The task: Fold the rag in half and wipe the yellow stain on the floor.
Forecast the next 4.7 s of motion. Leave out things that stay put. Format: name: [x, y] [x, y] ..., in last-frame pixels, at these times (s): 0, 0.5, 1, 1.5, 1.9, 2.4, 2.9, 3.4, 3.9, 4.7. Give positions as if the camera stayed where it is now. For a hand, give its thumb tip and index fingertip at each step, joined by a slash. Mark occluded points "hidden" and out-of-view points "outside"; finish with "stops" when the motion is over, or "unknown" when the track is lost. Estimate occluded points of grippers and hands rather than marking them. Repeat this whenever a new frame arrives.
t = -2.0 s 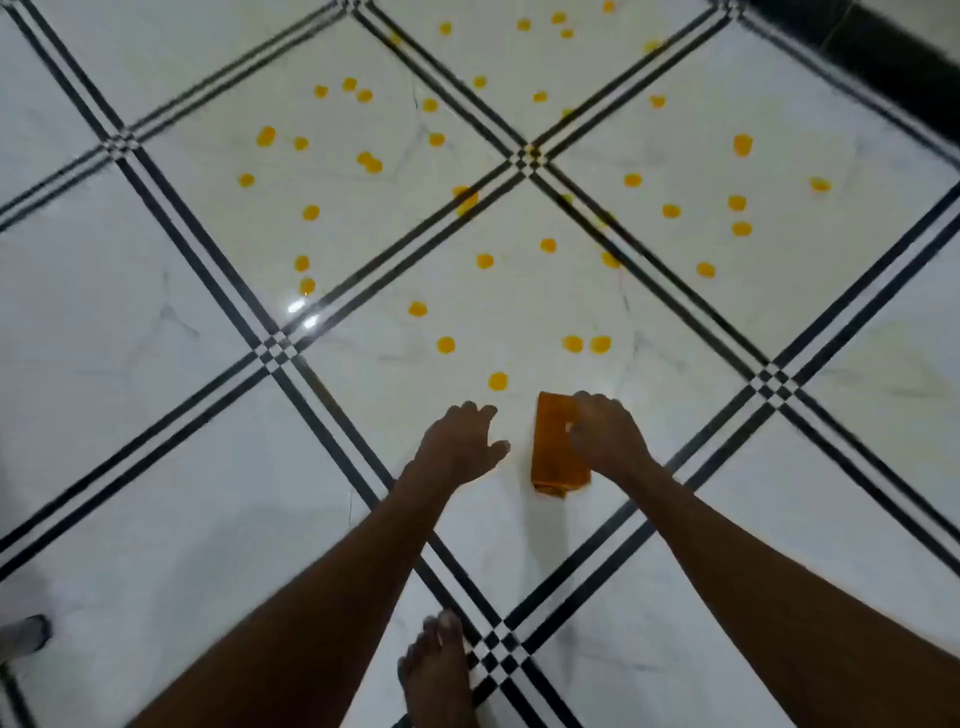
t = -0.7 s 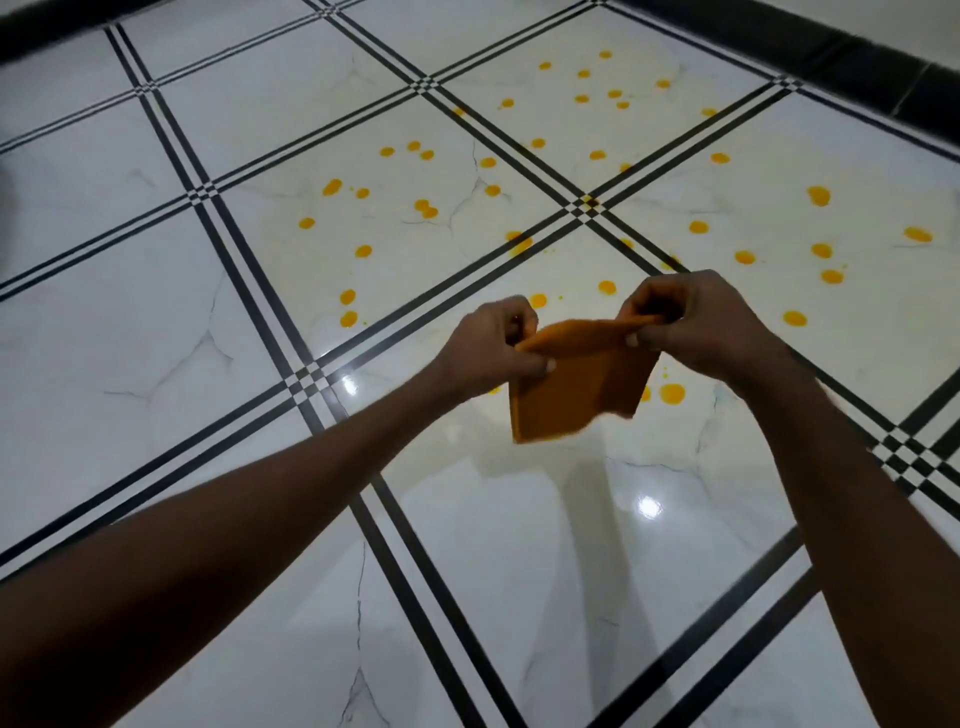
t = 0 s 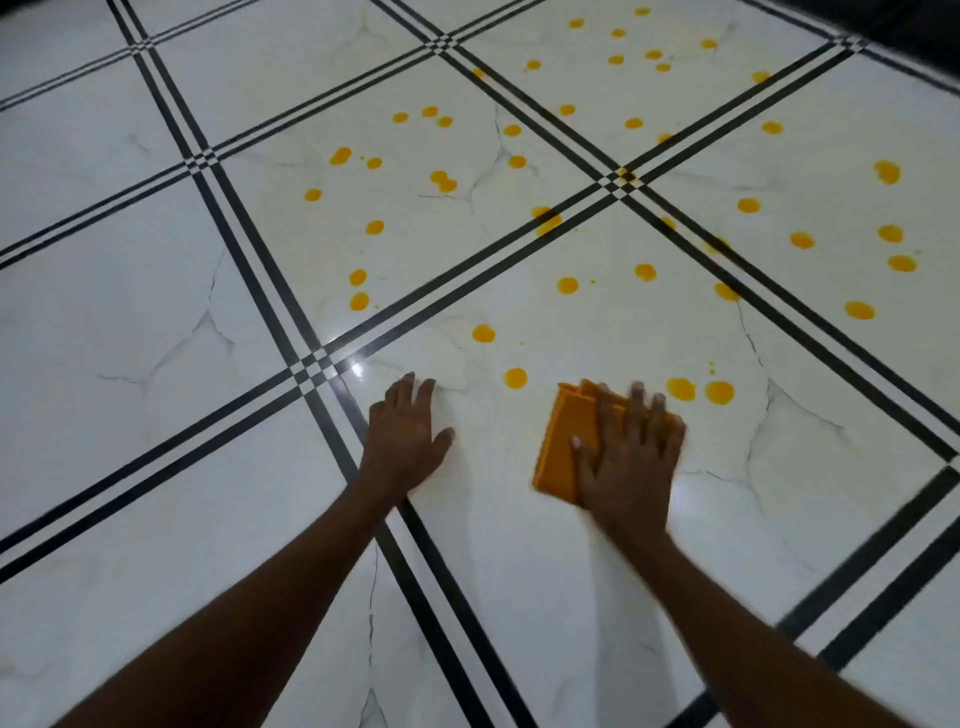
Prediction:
orange cloth rag: [603, 447] [530, 476] [483, 379] [503, 323] [491, 390] [502, 342] [602, 287] [605, 264] [578, 248] [645, 254]
left hand: [451, 430]/[429, 383] [421, 420]/[419, 377] [416, 426]/[395, 364] [420, 415]/[394, 350] [437, 403]/[408, 321] [440, 396]/[415, 312] [512, 376]/[491, 282] [511, 355]/[471, 263] [508, 353]/[470, 259] [558, 340]/[522, 252]
right hand: [579, 442]/[609, 395] [500, 475]/[534, 412] [454, 385]/[458, 334] [474, 319]/[493, 286] [461, 393]/[486, 341] [474, 341]/[497, 294] [578, 289]/[587, 245] [579, 263]/[605, 223] [553, 243]/[582, 209] [620, 243]/[650, 218]

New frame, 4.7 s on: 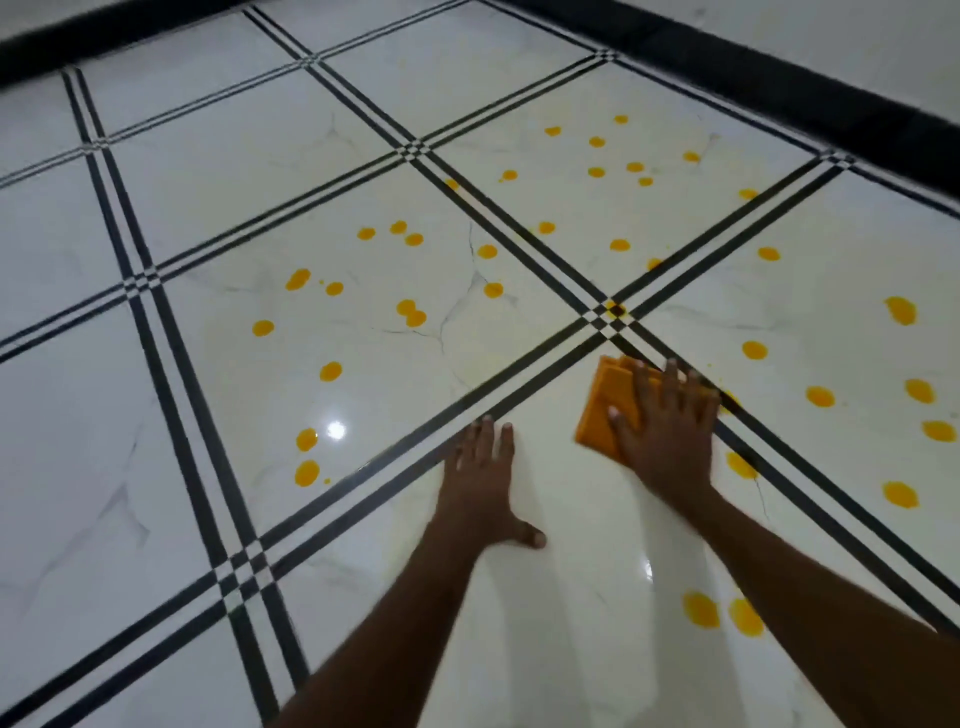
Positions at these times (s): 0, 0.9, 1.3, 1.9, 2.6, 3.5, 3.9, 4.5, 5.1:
orange cloth rag: [642, 416] [729, 461] [794, 499] [801, 601] [698, 511] [747, 503] [660, 604] [753, 590] [781, 491]
left hand: [545, 538]/[499, 419] [565, 531]/[520, 414] [596, 540]/[571, 434] [594, 528]/[570, 439] [580, 523]/[570, 435] [573, 487]/[582, 435] [557, 485]/[576, 436] [627, 498]/[605, 425] [616, 469]/[586, 411]
right hand: [613, 406]/[645, 369] [702, 449]/[746, 416] [763, 485]/[798, 443] [786, 582]/[826, 543] [666, 502]/[695, 448] [717, 498]/[755, 449] [628, 600]/[662, 527] [712, 580]/[760, 518] [747, 480]/[790, 438]

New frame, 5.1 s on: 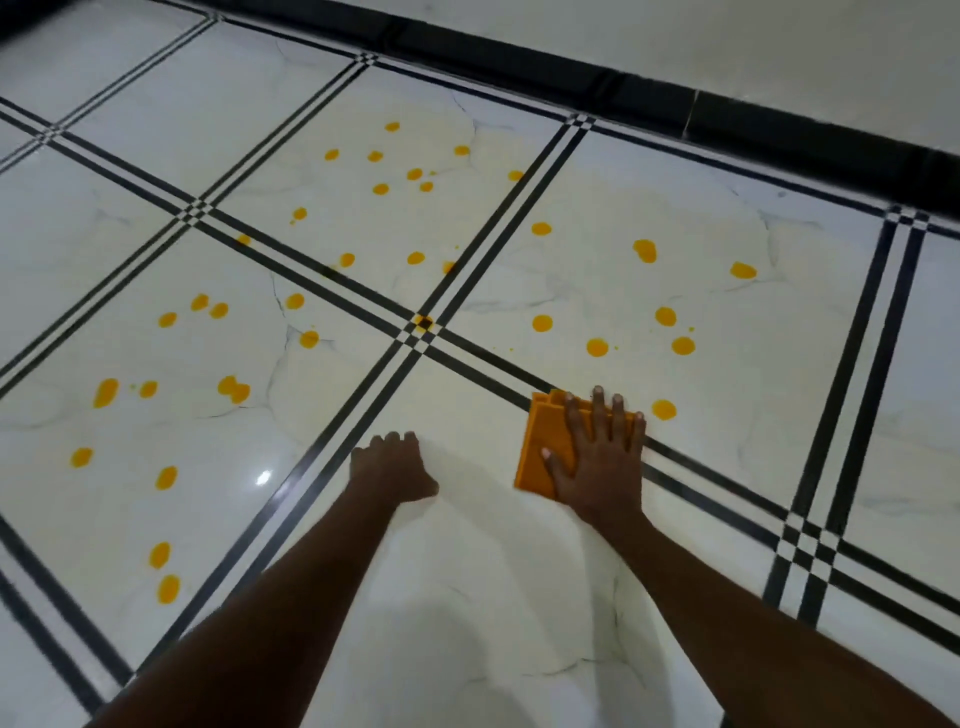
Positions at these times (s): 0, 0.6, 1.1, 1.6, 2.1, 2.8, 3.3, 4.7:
orange cloth rag: [578, 449] [566, 436] [556, 427] [629, 327] [621, 431] [651, 373] [689, 376] [449, 357]
left hand: [439, 481]/[411, 433] [449, 447]/[434, 399] [455, 433]/[440, 387] [457, 416]/[442, 374] [475, 419]/[462, 380] [527, 435]/[510, 370] [519, 431]/[511, 354] [417, 439]/[367, 362]
right hand: [549, 449]/[577, 400] [538, 438]/[556, 384] [602, 429]/[610, 431] [590, 347]/[592, 345] [578, 436]/[589, 390] [618, 372]/[620, 337] [643, 363]/[678, 330] [414, 368]/[426, 323]

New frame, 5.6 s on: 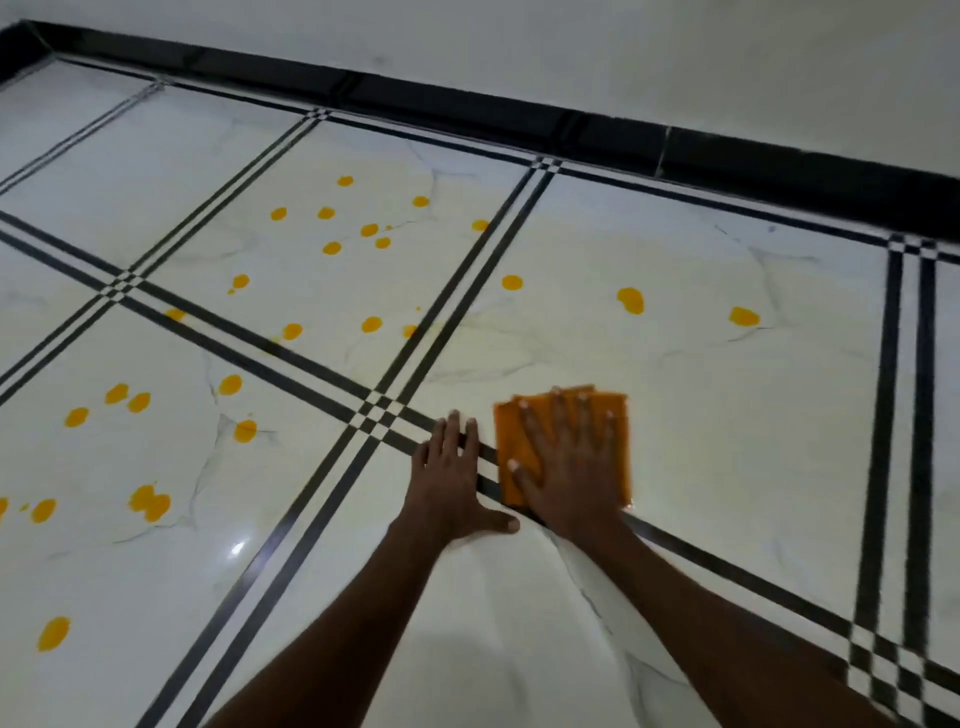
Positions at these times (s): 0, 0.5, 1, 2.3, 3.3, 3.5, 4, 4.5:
orange cloth rag: [561, 449] [698, 387] [691, 391] [597, 280] [494, 278] [428, 352] [450, 369] [496, 331]
left hand: [520, 518]/[464, 410] [516, 466]/[489, 364] [526, 445]/[505, 339] [507, 417]/[469, 332] [421, 448]/[359, 372] [417, 443]/[351, 377] [412, 445]/[350, 377] [474, 421]/[418, 350]
right hand: [516, 459]/[531, 403] [643, 384]/[675, 353] [638, 393]/[674, 363] [553, 288]/[575, 251] [455, 290]/[469, 257] [396, 383]/[387, 335] [419, 399]/[410, 347] [468, 353]/[466, 308]

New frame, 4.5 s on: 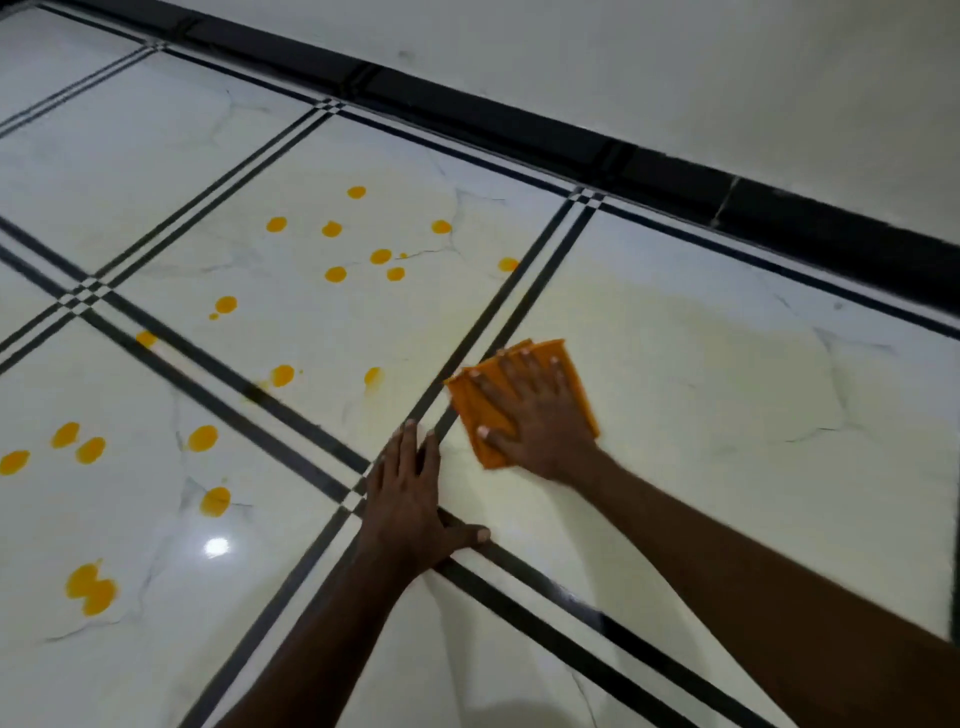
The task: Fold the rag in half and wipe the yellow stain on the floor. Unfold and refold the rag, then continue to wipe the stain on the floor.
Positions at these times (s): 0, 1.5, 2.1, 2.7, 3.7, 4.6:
orange cloth rag: [522, 402] [552, 382] [317, 309] [157, 155] [175, 176] [267, 232]
left hand: [494, 524]/[430, 422] [453, 420]/[440, 374] [275, 271]/[308, 306] outside outside [119, 111]/[165, 136]
right hand: [488, 427]/[488, 369] [501, 397]/[508, 345] [342, 243]/[300, 246] [224, 2]/[238, 67] [141, 38]/[211, 101] [289, 97]/[326, 99]

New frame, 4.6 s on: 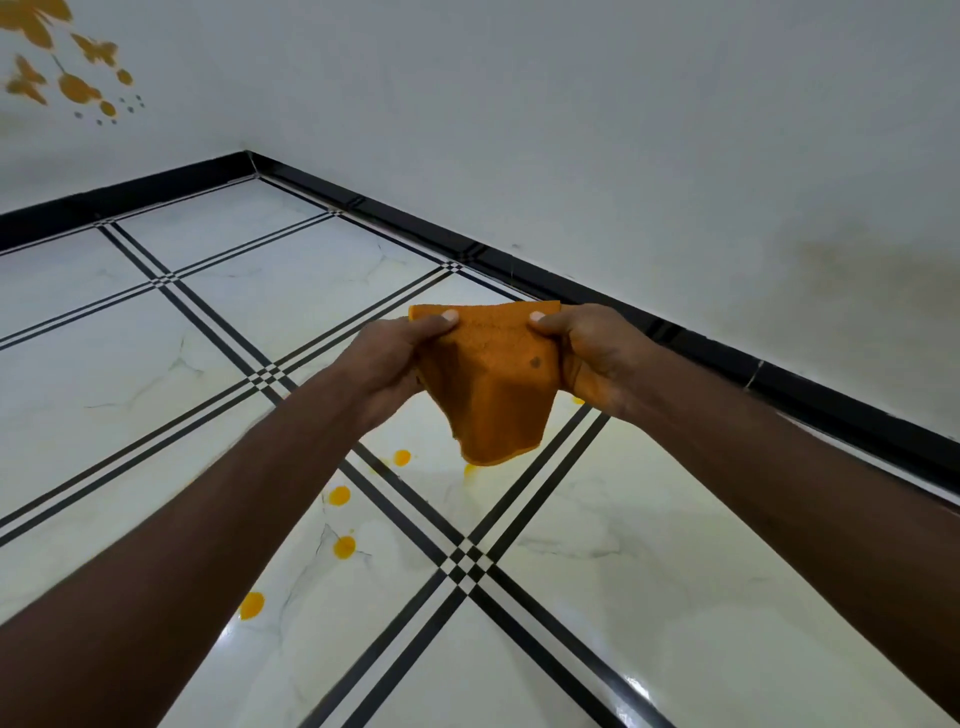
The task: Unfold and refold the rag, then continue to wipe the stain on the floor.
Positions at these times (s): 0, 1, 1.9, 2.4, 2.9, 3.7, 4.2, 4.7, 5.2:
orange cloth rag: [490, 375] [378, 506] [324, 690] outside outside outside outside [17, 678] [144, 604]
left hand: [454, 321]/[443, 321] [325, 501]/[324, 488] outside outside outside outside outside outside [62, 613]/[41, 570]
right hand: [528, 324]/[530, 317] [418, 458]/[413, 452] outside/[303, 656] outside outside outside outside outside [110, 648]/[116, 588]

